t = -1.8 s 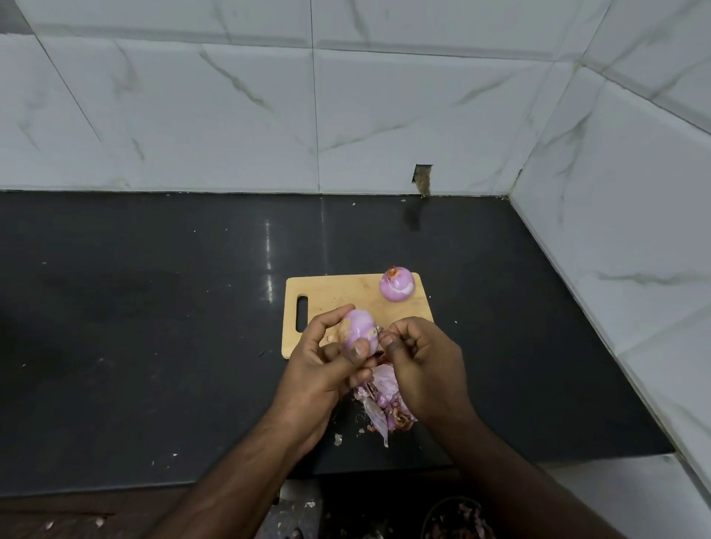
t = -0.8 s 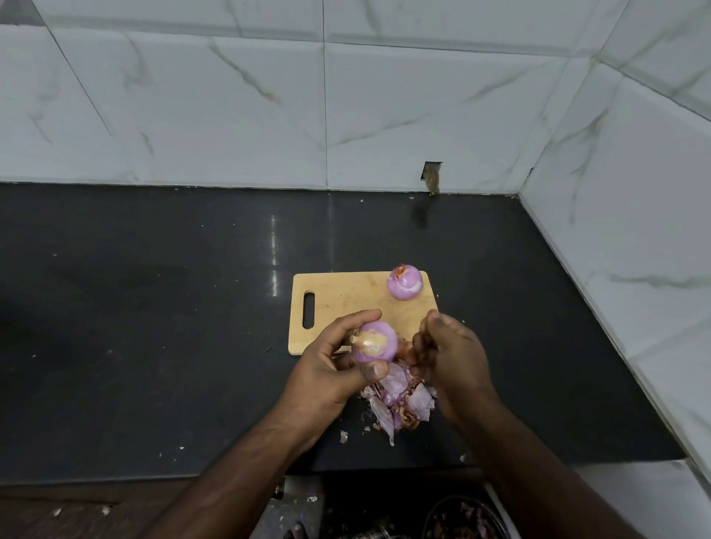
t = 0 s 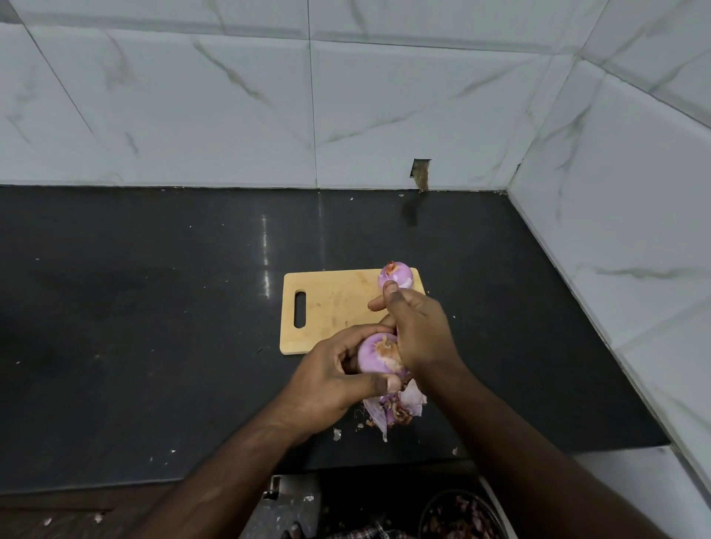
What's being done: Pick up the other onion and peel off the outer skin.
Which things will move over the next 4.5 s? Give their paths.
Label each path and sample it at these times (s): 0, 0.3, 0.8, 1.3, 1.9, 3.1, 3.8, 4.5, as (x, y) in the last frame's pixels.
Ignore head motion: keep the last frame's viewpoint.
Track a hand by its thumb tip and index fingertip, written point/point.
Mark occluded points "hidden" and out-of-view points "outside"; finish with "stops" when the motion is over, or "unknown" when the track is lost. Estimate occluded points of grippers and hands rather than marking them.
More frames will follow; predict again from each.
pale purple onion: (380, 355) (376, 356) (376, 364) (364, 356) (366, 366) (359, 373) (360, 359) (358, 357)
left hand: (395, 383)/(394, 334) (392, 385)/(394, 340) (390, 387)/(396, 352) (380, 378)/(384, 350) (371, 387)/(383, 352) (355, 380)/(370, 363) (371, 379)/(368, 338) (372, 373)/(365, 334)
right hand: (391, 280)/(372, 307) (382, 294)/(361, 326) (374, 293)/(361, 334) (375, 357)/(366, 334) (388, 351)/(376, 341) (412, 357)/(390, 349) (388, 350)/(375, 340) (383, 351)/(376, 353)

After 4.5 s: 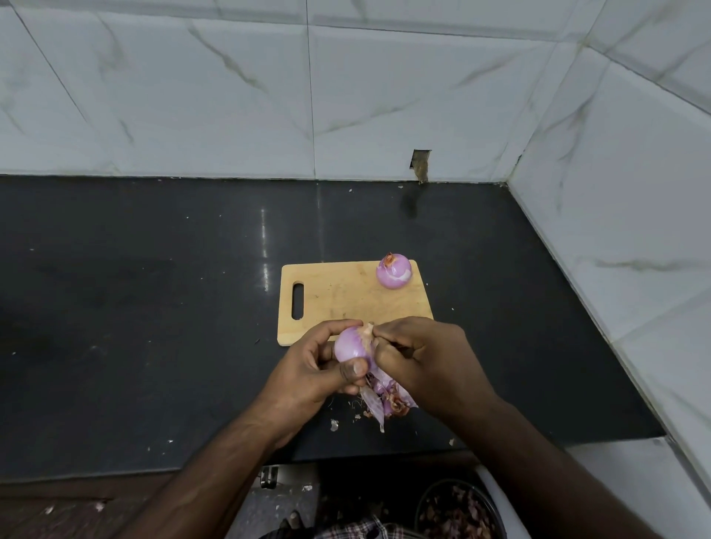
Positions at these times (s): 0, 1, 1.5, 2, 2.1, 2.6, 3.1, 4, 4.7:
pale purple onion: (355, 348) (358, 349) (357, 342) (359, 355) (356, 352) (357, 352) (342, 344) (346, 337) (347, 327)
left hand: (370, 364)/(363, 325) (371, 367)/(364, 326) (372, 364)/(370, 327) (369, 369)/(372, 332) (363, 367)/(363, 334) (362, 357)/(369, 339) (343, 350)/(354, 332) (367, 365)/(349, 320) (365, 363)/(346, 310)
right hand: (380, 342)/(374, 344) (384, 340)/(382, 347) (374, 342)/(378, 330) (379, 337)/(375, 345) (380, 343)/(368, 341) (388, 341)/(382, 349) (411, 349)/(382, 338) (363, 349)/(355, 340) (361, 342)/(372, 323)

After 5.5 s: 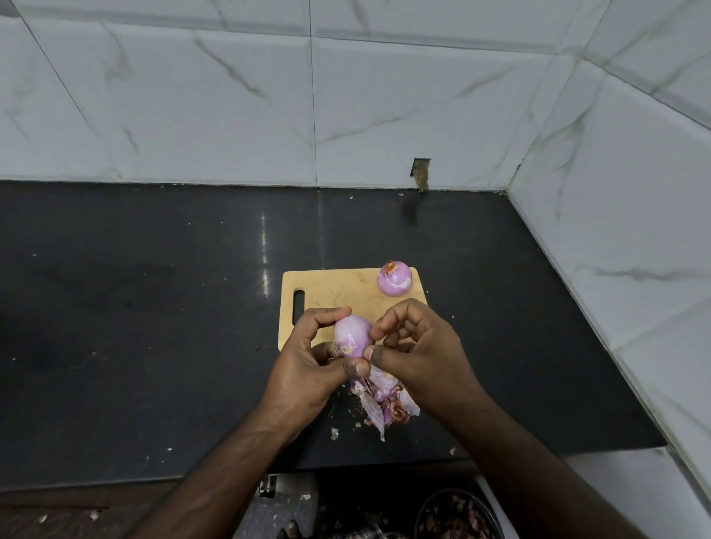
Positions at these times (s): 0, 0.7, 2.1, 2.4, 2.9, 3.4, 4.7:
left hand: (364, 373)/(350, 318) (369, 369)/(352, 313) (371, 371)/(351, 316) (374, 371)/(355, 318) (370, 355)/(339, 310) (361, 347)/(341, 323) (334, 339)/(346, 319)
right hand: (368, 354)/(377, 335) (376, 340)/(376, 327) (376, 343)/(379, 321) (378, 342)/(376, 324) (380, 360)/(372, 342) (365, 352)/(353, 330) (388, 342)/(374, 308)

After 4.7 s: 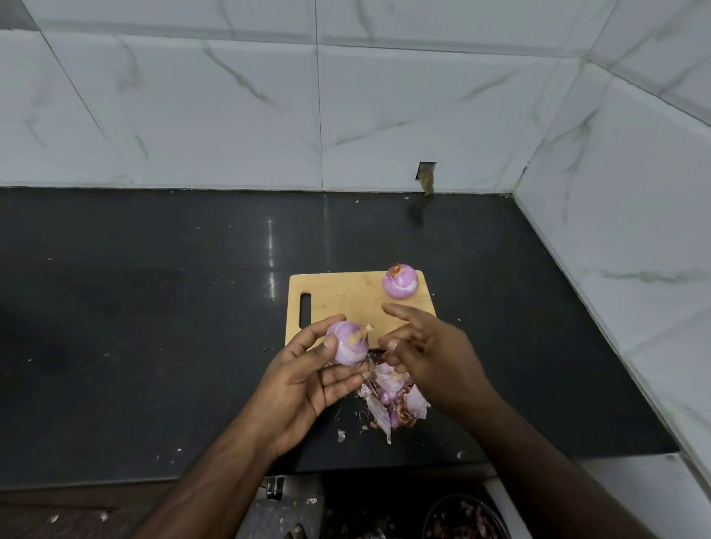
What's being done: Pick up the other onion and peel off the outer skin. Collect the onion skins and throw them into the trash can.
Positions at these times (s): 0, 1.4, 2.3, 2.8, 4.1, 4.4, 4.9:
pale purple onion: (347, 343) (361, 351) (371, 344) (389, 340) (350, 291) stops
left hand: (339, 341)/(351, 322) (364, 365)/(366, 333) (343, 347)/(351, 360) (372, 367)/(372, 355) (341, 378)/(331, 335) (347, 366)/(337, 323) (365, 354)/(356, 328)
right hand: (394, 344)/(379, 310) (385, 347)/(379, 333) (397, 336)/(394, 324) (413, 329)/(410, 317) (353, 282)/(349, 282) (425, 281)/(413, 283) (420, 325)/(416, 315)

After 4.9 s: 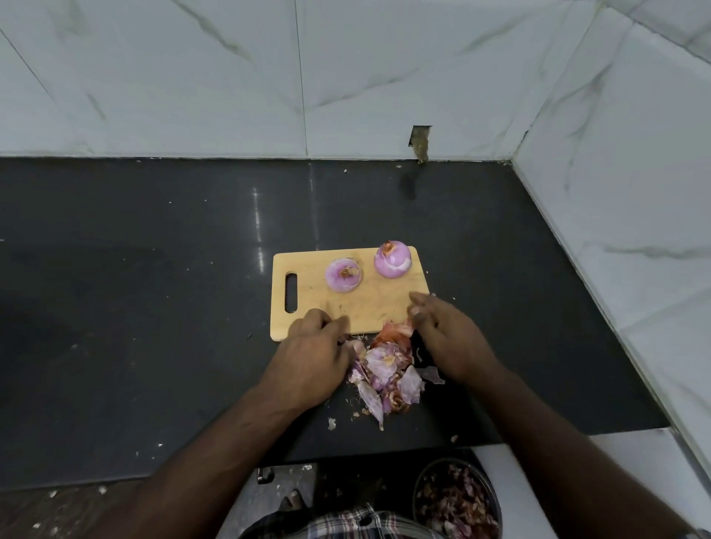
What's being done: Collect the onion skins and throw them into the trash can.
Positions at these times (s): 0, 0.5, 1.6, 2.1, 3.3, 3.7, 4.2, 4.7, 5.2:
pale purple onion: (343, 275) (343, 275) (362, 313) (342, 312) (356, 301) (331, 281) (330, 287) stops
bunch of onion skins: (386, 369) (373, 370) (386, 378) (386, 378) (386, 378) (386, 378) (373, 382) stops
left hand: (356, 340)/(346, 310) (352, 423)/(328, 337) (375, 336)/(365, 288) (361, 328)/(342, 282) (370, 319)/(355, 281) (340, 288)/(329, 259) (332, 317)/(312, 268) (353, 407)/(334, 344) (372, 420)/(365, 327)
right hand: (414, 308)/(410, 296) (384, 390)/(388, 326) (378, 293)/(369, 285) (402, 326)/(390, 317) (380, 265)/(385, 240) (413, 349)/(413, 322) (365, 381)/(360, 323) (387, 427)/(395, 333) (375, 424)/(372, 319)

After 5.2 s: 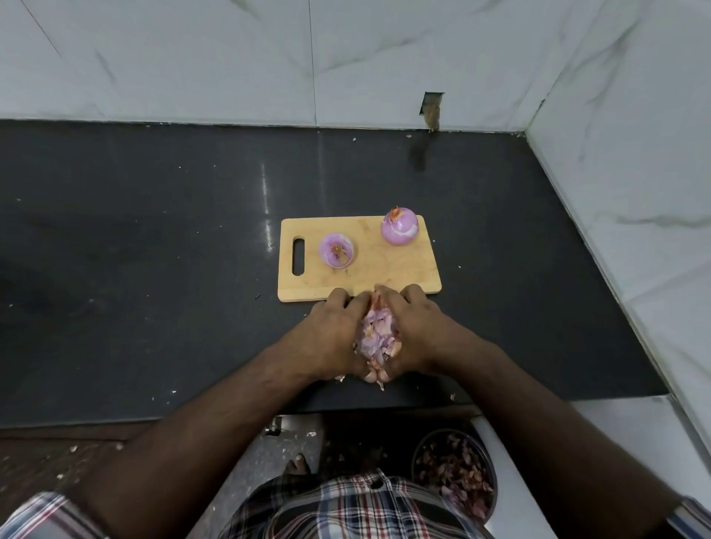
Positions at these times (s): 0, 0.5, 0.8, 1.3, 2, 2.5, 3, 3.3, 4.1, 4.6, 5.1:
bunch of onion skins: (378, 336) (378, 335) (373, 331) (380, 320) (376, 299) (356, 314) (374, 310) (375, 324) (270, 353) (281, 306) (275, 331)
left hand: (374, 377)/(370, 290) (374, 353)/(366, 323) (360, 331)/(365, 299) (376, 333)/(392, 305) (351, 264)/(376, 284) (366, 291)/(377, 292) (381, 282)/(401, 275) (375, 292)/(401, 290) (288, 317)/(295, 330) (293, 294)/(299, 293) (291, 299)/(292, 314)
right hand: (377, 380)/(377, 283) (370, 371)/(367, 297) (366, 358)/(367, 296) (366, 334)/(367, 307) (380, 301)/(375, 296) (357, 335)/(344, 297) (373, 325)/(377, 277) (389, 343)/(374, 260) (370, 326)/(391, 303) (399, 308)/(403, 284) (354, 295)/(346, 276)

